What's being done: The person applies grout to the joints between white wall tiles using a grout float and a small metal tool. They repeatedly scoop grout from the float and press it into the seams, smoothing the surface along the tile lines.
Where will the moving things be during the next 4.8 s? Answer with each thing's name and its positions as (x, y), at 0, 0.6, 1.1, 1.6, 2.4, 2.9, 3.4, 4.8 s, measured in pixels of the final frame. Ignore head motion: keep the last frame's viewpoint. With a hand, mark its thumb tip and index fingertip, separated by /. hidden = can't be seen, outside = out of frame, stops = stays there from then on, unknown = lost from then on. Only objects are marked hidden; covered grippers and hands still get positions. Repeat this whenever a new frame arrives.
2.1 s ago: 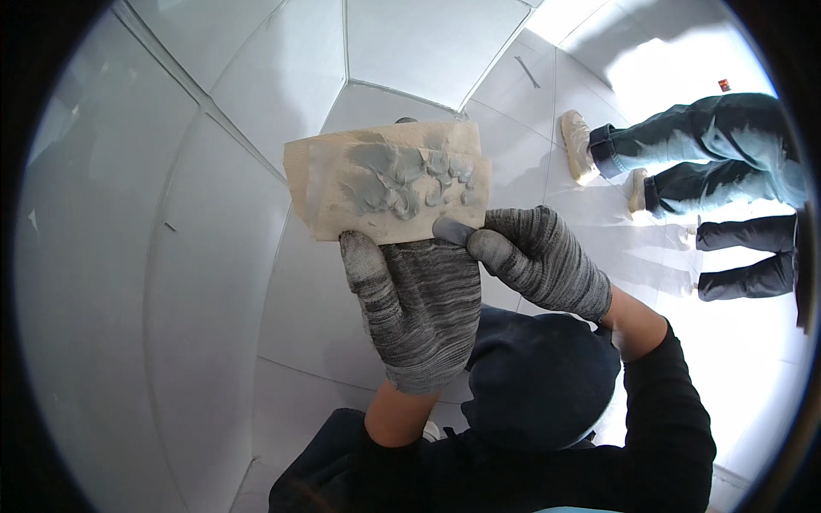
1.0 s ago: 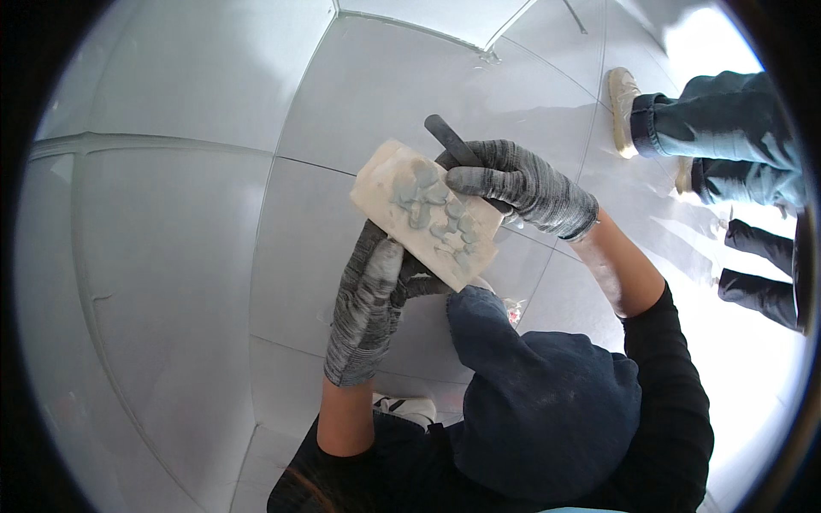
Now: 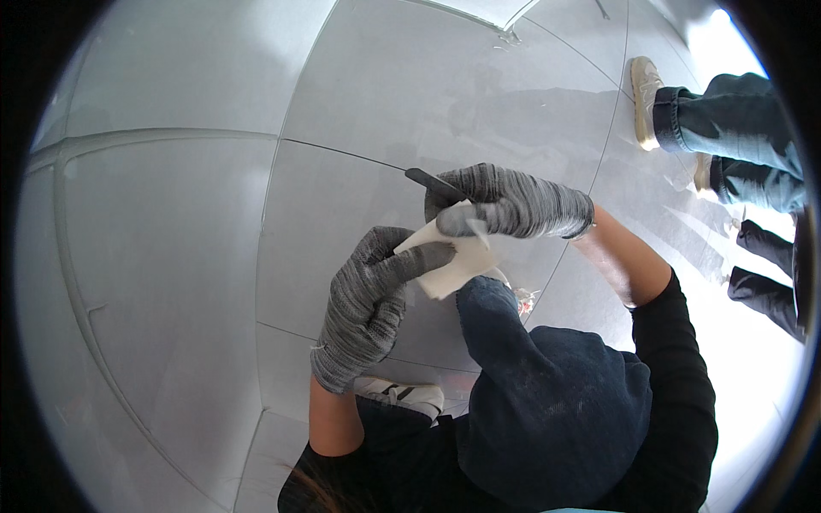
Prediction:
beige folded paper tissue: (449, 254) (403, 225) (414, 230) (408, 200) (354, 217) (352, 245) stops
small flat metal grout tool: (436, 186) (460, 176) (451, 151) (424, 198) (323, 45) (164, 33) (158, 36) (183, 1)
left hand: (405, 278)/(442, 250) (386, 225)/(380, 219) (370, 231)/(376, 203) (377, 206)/(377, 183) (333, 224)/(337, 213) (337, 253)/(341, 245) stops
right hand: (438, 220)/(430, 220) (462, 201)/(451, 168) (459, 157)/(465, 167) (435, 201)/(455, 170) (336, 49)/(347, 51) (179, 37)/(183, 18) (174, 42)/(180, 21) (195, 11)/outside

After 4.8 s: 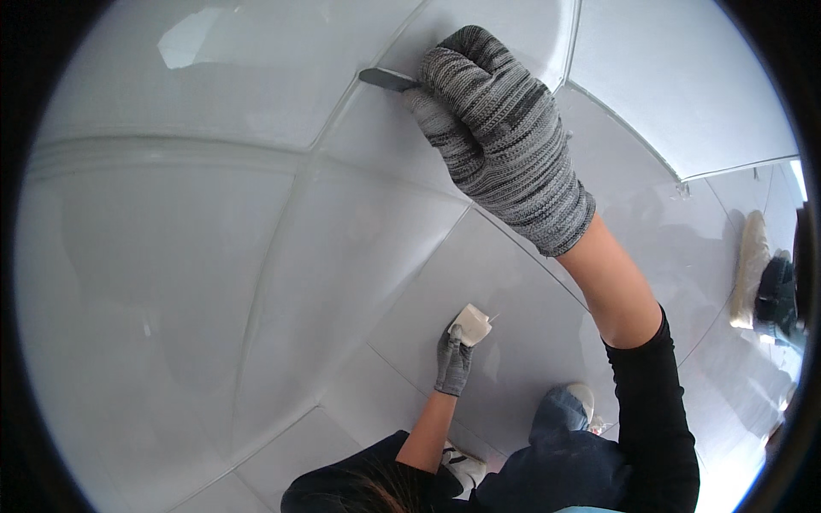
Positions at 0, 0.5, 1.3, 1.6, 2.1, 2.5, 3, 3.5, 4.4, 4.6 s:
beige folded paper tissue: (471, 324) (467, 326) (478, 312) (539, 259) (596, 318) (573, 339) (569, 339) (565, 321) (543, 309) (549, 315)
small flat metal grout tool: (391, 81) outside (611, 2) (601, 257) (607, 330) (622, 323) (580, 331) (573, 309) (575, 303) (566, 308)
left hand: (453, 327)/(462, 319) (450, 329)/(457, 319) (460, 316)/(467, 304) (509, 266)/(519, 245) (564, 317)/(577, 295) (536, 346)/(546, 322) (540, 348)/(545, 309) (539, 330)/(541, 292) (518, 323)/(504, 280) (519, 327)/(517, 288)
right hand: (409, 107)/(419, 78) (470, 16)/(479, 10) (602, 13)/(626, 27) (624, 267)/(621, 243) (626, 341)/(632, 323) (641, 332)/(645, 320) (607, 346)/(605, 328) (598, 327)/(602, 302) (596, 320)/(591, 291) (586, 313)/(591, 291)

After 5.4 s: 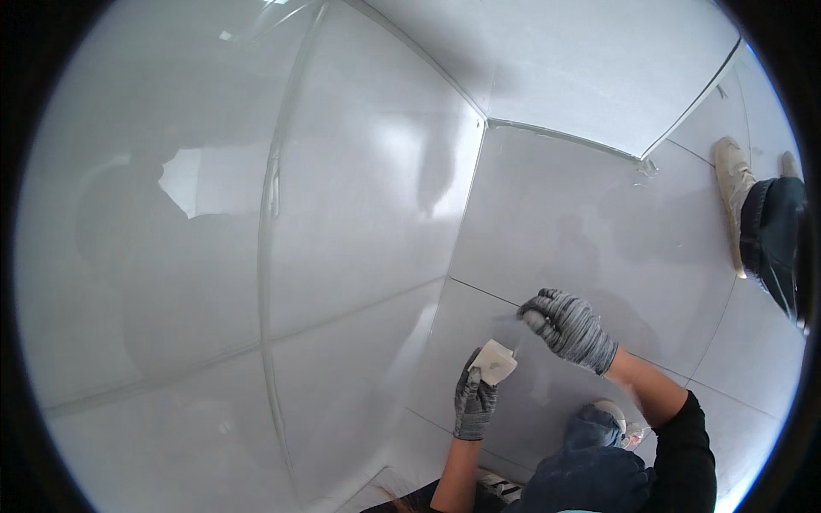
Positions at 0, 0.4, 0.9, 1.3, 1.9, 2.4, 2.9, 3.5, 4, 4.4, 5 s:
small flat metal grout tool: (513, 318) (509, 329) (510, 334) (504, 339) (362, 125) (282, 141) (280, 152) (283, 150) (285, 149) (284, 140) (310, 42)
right hand: (528, 318)/(528, 314) (525, 330)/(531, 323) (524, 336)/(529, 333) (517, 338)/(527, 337) (383, 143)/(386, 144) (300, 161)/(306, 134) (297, 164)/(301, 135) (329, 75)/(334, 76) (308, 167)/(315, 132) (306, 158)/(311, 126) (332, 45)/(333, 47)

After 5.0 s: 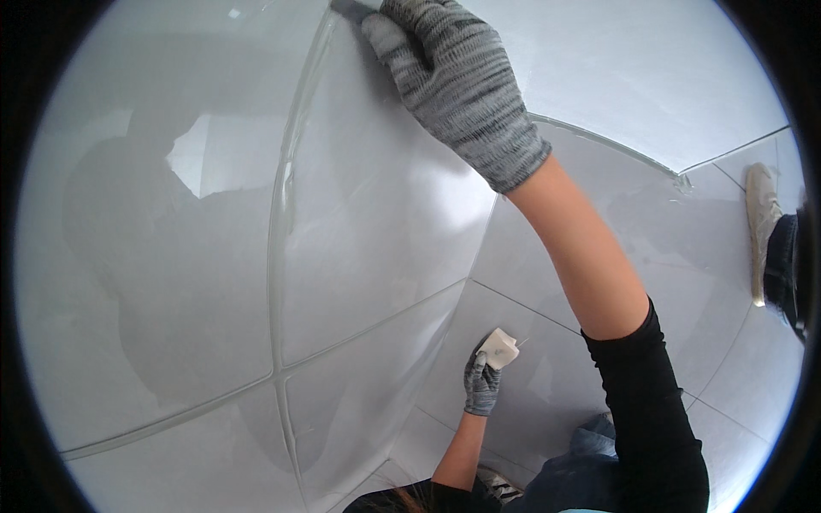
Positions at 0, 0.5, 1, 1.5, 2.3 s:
beige folded paper tissue: (499, 348) (497, 346) (556, 370) (544, 419) (506, 369)
small flat metal grout tool: (354, 10) (496, 248) (579, 360) (572, 414) (518, 190)
left hand: (481, 354)/(487, 343) (479, 350)/(485, 334) (516, 379)/(537, 339) (516, 434)/(519, 385) (487, 373)/(492, 352)
right hand: (383, 17)/(382, 20) (517, 254)/(521, 248) (589, 370)/(587, 358) (593, 424)/(602, 401) (533, 213)/(535, 214)

